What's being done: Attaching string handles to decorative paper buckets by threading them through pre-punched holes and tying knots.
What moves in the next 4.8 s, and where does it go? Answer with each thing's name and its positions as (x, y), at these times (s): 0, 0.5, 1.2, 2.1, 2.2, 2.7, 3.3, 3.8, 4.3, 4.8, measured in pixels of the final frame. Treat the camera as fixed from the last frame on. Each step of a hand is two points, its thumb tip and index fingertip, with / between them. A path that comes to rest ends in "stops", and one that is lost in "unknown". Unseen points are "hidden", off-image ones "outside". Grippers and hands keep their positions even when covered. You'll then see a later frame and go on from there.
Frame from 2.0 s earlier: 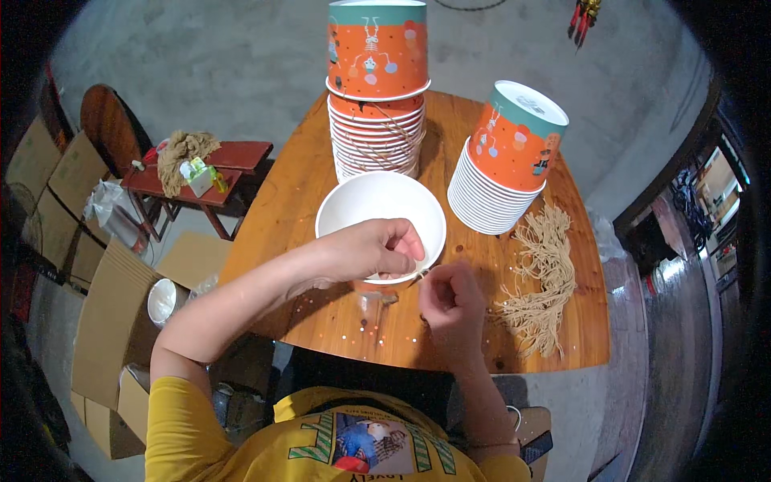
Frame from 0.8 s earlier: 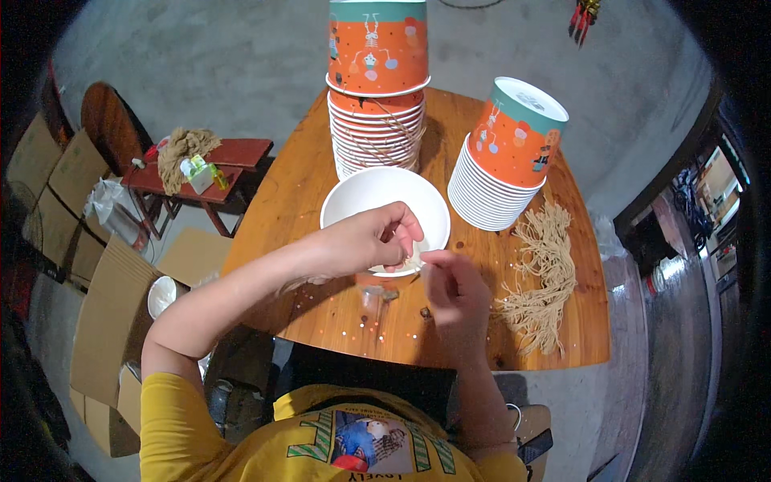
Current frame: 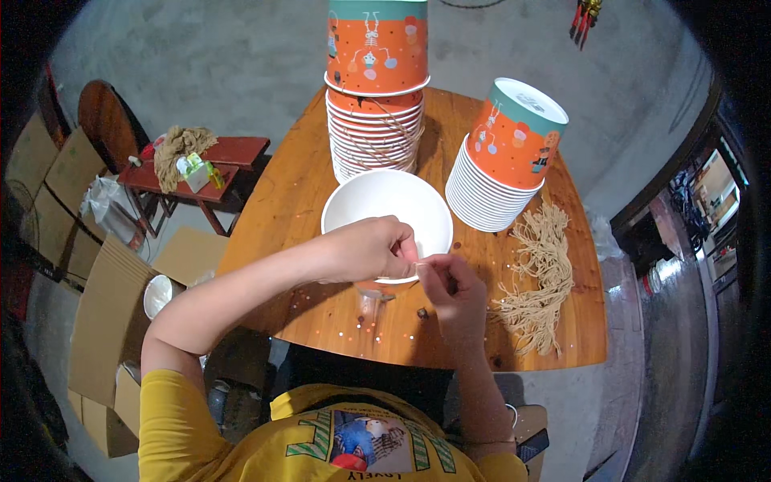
left hand: (412, 270)/(405, 265) (416, 259)/(418, 242) (417, 263)/(412, 254) (419, 258)/(427, 232) (420, 256)/(427, 229) (422, 252)/(423, 230) (422, 264)/(428, 238) (404, 251)/(406, 247) stops
right hand: (423, 268)/(425, 268) (428, 263)/(432, 260) (424, 268)/(431, 264) (429, 263)/(435, 258) (432, 268)/(435, 261) (432, 263)/(435, 263) (435, 260)/(437, 258) (435, 263)/(439, 260) (425, 270)/(432, 258) (430, 283)/(435, 280)

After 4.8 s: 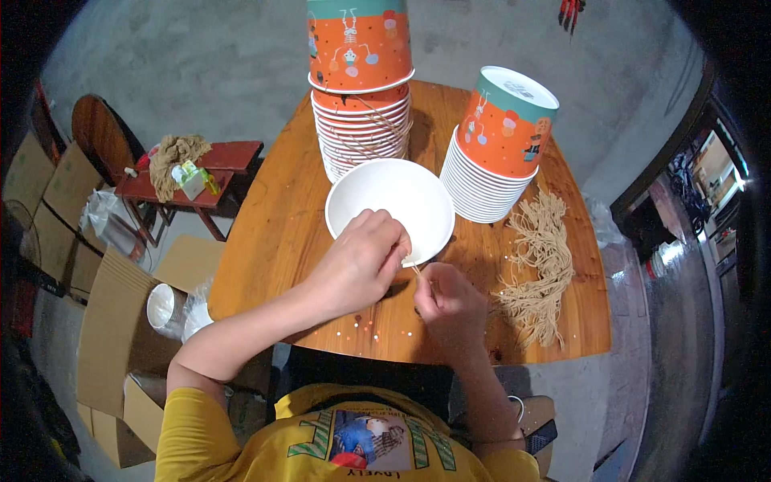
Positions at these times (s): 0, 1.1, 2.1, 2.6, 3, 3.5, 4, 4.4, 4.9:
orange and teal paper bucket: (389, 211) (372, 222) (369, 228) (342, 229) (336, 224) (336, 224) (336, 224) (340, 219) (346, 220)
tan twine string: (414, 269) (377, 242) (381, 225) (390, 189) (386, 187) (381, 205) (390, 214) (385, 214) (393, 187)
left hand: (399, 252)/(398, 248) (371, 259)/(361, 258) (336, 287)/(339, 280) (290, 204)/(302, 192) (416, 270)/(408, 230) (384, 313)/(387, 301) (371, 296)/(376, 274) (368, 271)/(369, 243) (330, 235)/(349, 225)
right hand: (424, 278)/(428, 275) (384, 234)/(386, 227) (391, 214)/(396, 211) (467, 179)/(451, 179) (436, 166)/(421, 160) (432, 259)/(431, 237) (421, 296)/(416, 296) (422, 251)/(414, 248) (407, 239)/(398, 237)

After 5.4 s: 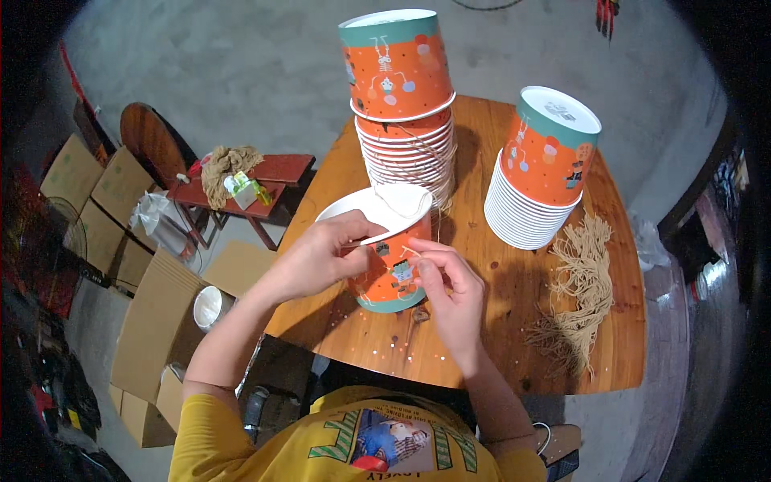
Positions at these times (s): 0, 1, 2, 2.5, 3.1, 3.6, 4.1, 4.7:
orange and teal paper bucket: (385, 249) (387, 247) (398, 254) (402, 256) (402, 256) (406, 254) (403, 252) (388, 248)
tan twine string: (424, 201) (414, 196) (428, 207) (431, 208) (428, 207) (424, 230) (421, 217) (407, 220)
left hand: (364, 252)/(382, 234) (362, 253)/(371, 241) (387, 253)/(395, 242) (397, 260)/(403, 250) (405, 264)/(409, 251) (409, 272)/(423, 246) (426, 269)/(435, 258) (426, 284)/(423, 287)
right hand: (423, 263)/(418, 256) (416, 267)/(417, 260) (411, 276)/(415, 268) (419, 279)/(424, 269) (431, 281)/(437, 276) (437, 270)/(446, 270) (437, 273)/(444, 270) (435, 292)/(440, 284)

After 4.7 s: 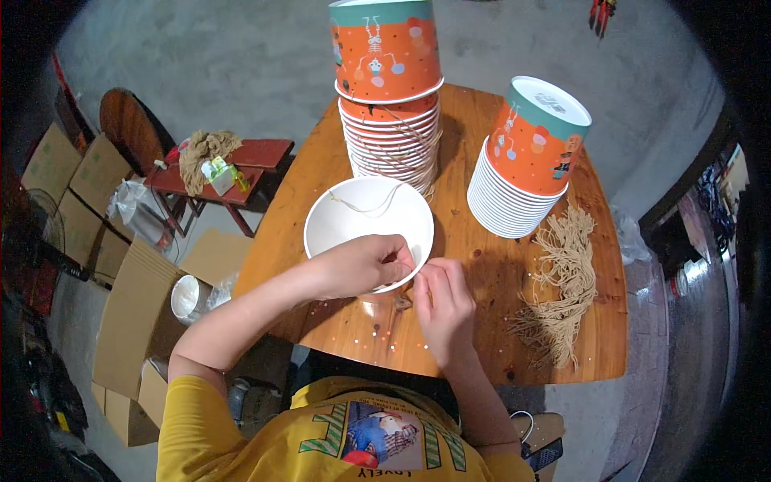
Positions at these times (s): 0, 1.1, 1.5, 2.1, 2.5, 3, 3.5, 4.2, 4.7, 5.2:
tan twine string: (389, 205) (402, 215) (426, 246) (431, 241) (408, 266) (420, 246) (424, 246) (423, 243) (429, 247) (423, 241)
left hand: (409, 271)/(405, 274) (422, 257)/(423, 243) (429, 259)/(430, 260) (434, 258)/(431, 262) (428, 257)/(432, 255) (418, 264)/(424, 242) (419, 263)/(420, 257) (419, 265)/(416, 259) (421, 271)/(423, 253) (419, 265)/(414, 261)
right hand: (419, 279)/(423, 271) (433, 251)/(432, 246) (434, 235)/(428, 230) (445, 263)/(450, 261) (423, 277)/(430, 275) (432, 267)/(438, 257) (432, 267)/(441, 264) stops

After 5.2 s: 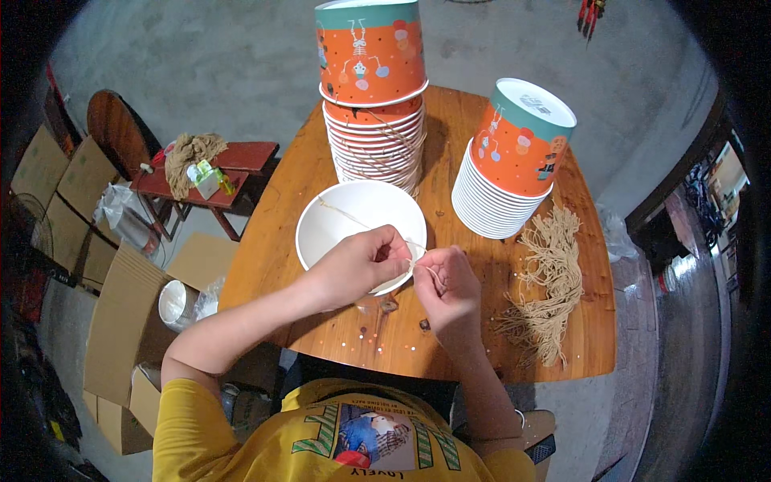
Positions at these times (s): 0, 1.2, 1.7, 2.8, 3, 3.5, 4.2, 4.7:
orange and teal paper bucket: (361, 236) (365, 236) (367, 236) (366, 235) (366, 236) (367, 236) (378, 231) (384, 236)
tan twine string: (408, 243) (413, 252) (417, 255) (415, 244) (415, 244) (420, 245) (428, 237) (379, 250)
left hand: (404, 267)/(400, 264) (412, 264)/(415, 225) (415, 266)/(418, 230) (400, 266)/(400, 264) (402, 269)/(399, 264) (405, 270)/(402, 265) (381, 300)/(379, 285) (354, 297)/(359, 283)
right hand: (416, 273)/(424, 269) (425, 271)/(427, 262) (428, 266)/(434, 261) (430, 272)/(435, 268) (432, 273)/(437, 271) (422, 281)/(428, 268) (452, 262)/(452, 255) (380, 244)/(388, 238)

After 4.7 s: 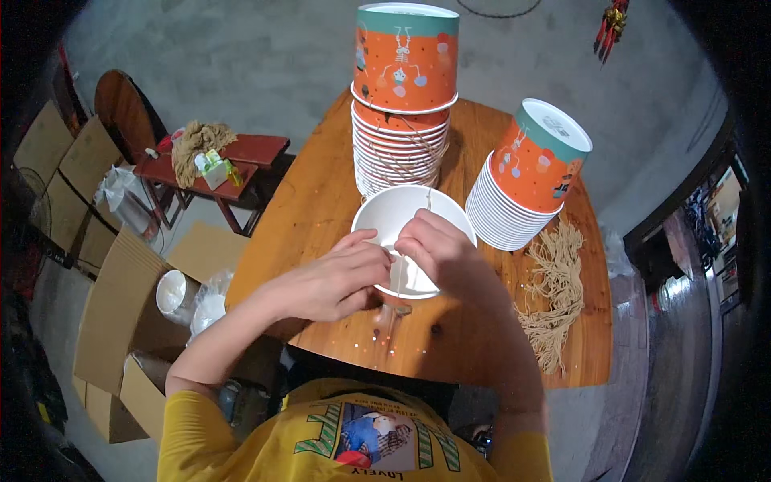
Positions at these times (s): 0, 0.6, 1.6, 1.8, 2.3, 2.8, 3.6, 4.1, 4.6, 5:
orange and teal paper bucket: (411, 241) (409, 238) (335, 268) (303, 73) (405, 48) (409, 58) stops
tan twine string: (402, 254) (416, 238) (223, 75) (185, 47) hidden hidden hidden hidden hidden hidden
orange and teal paper bucket: (540, 157) (540, 157) (540, 157) (540, 157) (540, 157) (540, 157) (573, 105) (448, 248) (408, 250) (408, 250)
left hand: (375, 299)/(381, 286) (393, 286)/(385, 284) (290, 174)/(304, 139) (205, 171)/(219, 150) (262, 254)/(271, 247) (288, 266)/(295, 260) (384, 283)/(392, 279) (430, 320)/(450, 300) (400, 320)/(424, 297) (409, 320)/(430, 293)
right hand: (404, 248)/(413, 244) (417, 228)/(428, 225) (419, 276)/(429, 274) (430, 90)/(422, 101) (448, 94)/(443, 106) (480, 157)/(492, 136) (616, 106)/(617, 99) (504, 301)/(507, 290) (560, 300)/(562, 289) (561, 297)/(563, 296)

